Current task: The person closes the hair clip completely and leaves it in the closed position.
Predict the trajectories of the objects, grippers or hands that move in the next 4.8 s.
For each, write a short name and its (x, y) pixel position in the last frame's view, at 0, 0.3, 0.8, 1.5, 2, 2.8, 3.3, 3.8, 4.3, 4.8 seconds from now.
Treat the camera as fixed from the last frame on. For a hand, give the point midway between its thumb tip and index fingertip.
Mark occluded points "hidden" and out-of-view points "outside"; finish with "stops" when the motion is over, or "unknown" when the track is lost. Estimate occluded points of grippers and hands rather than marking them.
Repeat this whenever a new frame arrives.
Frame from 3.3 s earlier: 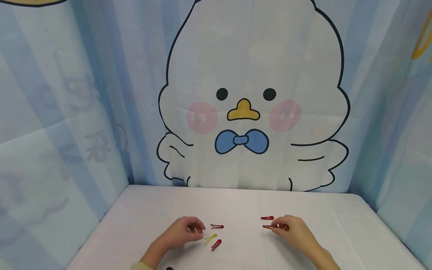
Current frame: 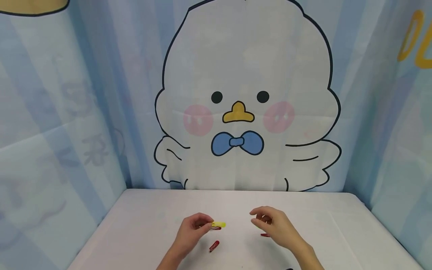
yellow hair clip: (219, 224) (223, 224) (227, 226) (228, 224) (228, 223) (228, 225) (228, 223) (230, 224) (231, 221) (240, 224)
left hand: (214, 220) (218, 220) (224, 221) (225, 221) (226, 221) (225, 223) (225, 221) (225, 221) (220, 219) (218, 227)
right hand: (252, 216) (241, 218) (232, 221) (233, 223) (233, 222) (233, 224) (232, 221) (233, 223) (236, 221) (245, 225)

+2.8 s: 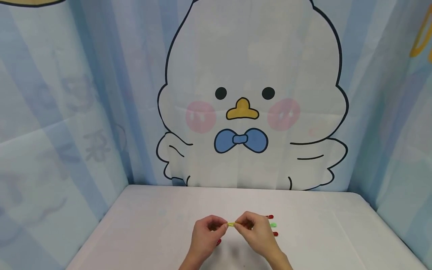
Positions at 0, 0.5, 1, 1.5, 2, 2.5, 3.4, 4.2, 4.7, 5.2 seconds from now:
yellow hair clip: (231, 224) (232, 222) (233, 223) (234, 220) (243, 224) (259, 229) (271, 241) stops
red hair clip: (219, 242) (219, 242) (219, 242) (219, 242) (219, 242) (219, 242) (217, 243) (218, 243) (218, 235) (218, 225)
left hand: (228, 222) (228, 220) (228, 220) (223, 218) (221, 225) (215, 235) (217, 244) (215, 240) (214, 232) (214, 224)
right hand: (236, 223) (235, 220) (236, 222) (239, 221) (248, 224) (262, 230) (274, 240) (274, 240) (275, 234) (271, 223)

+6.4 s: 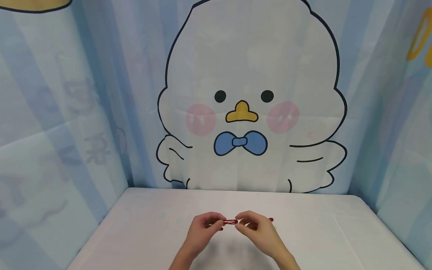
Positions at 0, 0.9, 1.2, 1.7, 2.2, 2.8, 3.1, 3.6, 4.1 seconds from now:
red hair clip: (230, 222) (232, 225) (232, 226) (233, 226) (232, 224) (233, 224) (239, 220) (246, 215) (251, 213)
left hand: (226, 217) (230, 221) (229, 222) (229, 223) (229, 221) (225, 220) (217, 220) (211, 219) (210, 222)
right hand: (236, 220) (237, 222) (237, 224) (238, 224) (235, 224) (237, 225) (241, 221) (250, 216) (254, 214)

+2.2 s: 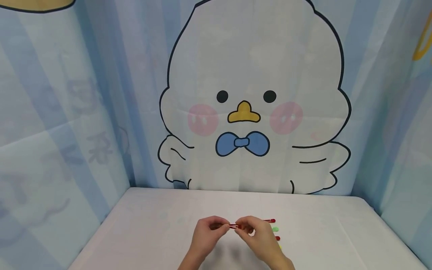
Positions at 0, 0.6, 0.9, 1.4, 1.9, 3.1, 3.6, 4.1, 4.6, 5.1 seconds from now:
red hair clip: (234, 226) (234, 226) (240, 222) (248, 216) (253, 215) (250, 225) (251, 225) (251, 225) hidden hidden
red hair clip: (219, 230) (219, 230) (219, 230) (219, 230) (219, 230) (219, 230) (218, 222) (225, 219) (231, 222) (231, 227)
left hand: (231, 223) (227, 221) (218, 221) (213, 220) (211, 222) (215, 228) (213, 222) (220, 218) (226, 219) (227, 223)
right hand: (237, 225) (239, 226) (243, 222) (252, 218) (256, 216) (254, 224) (258, 215) (253, 213) (239, 217) (236, 225)

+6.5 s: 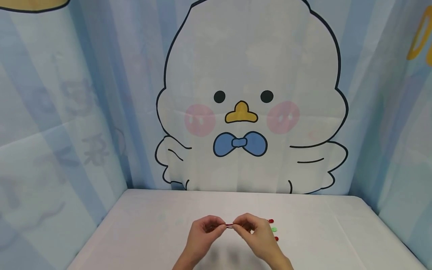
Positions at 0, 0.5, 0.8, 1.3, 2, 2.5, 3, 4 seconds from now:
red hair clip: (229, 226) (230, 227) (229, 227) (230, 227) (230, 227) (233, 224) (242, 217) (250, 225)
left hand: (227, 221) (226, 223) (226, 224) (226, 224) (227, 222) (226, 220) (216, 215) (206, 213)
right hand: (234, 223) (234, 225) (234, 225) (233, 225) (232, 227) (238, 225) (246, 219) (254, 224)

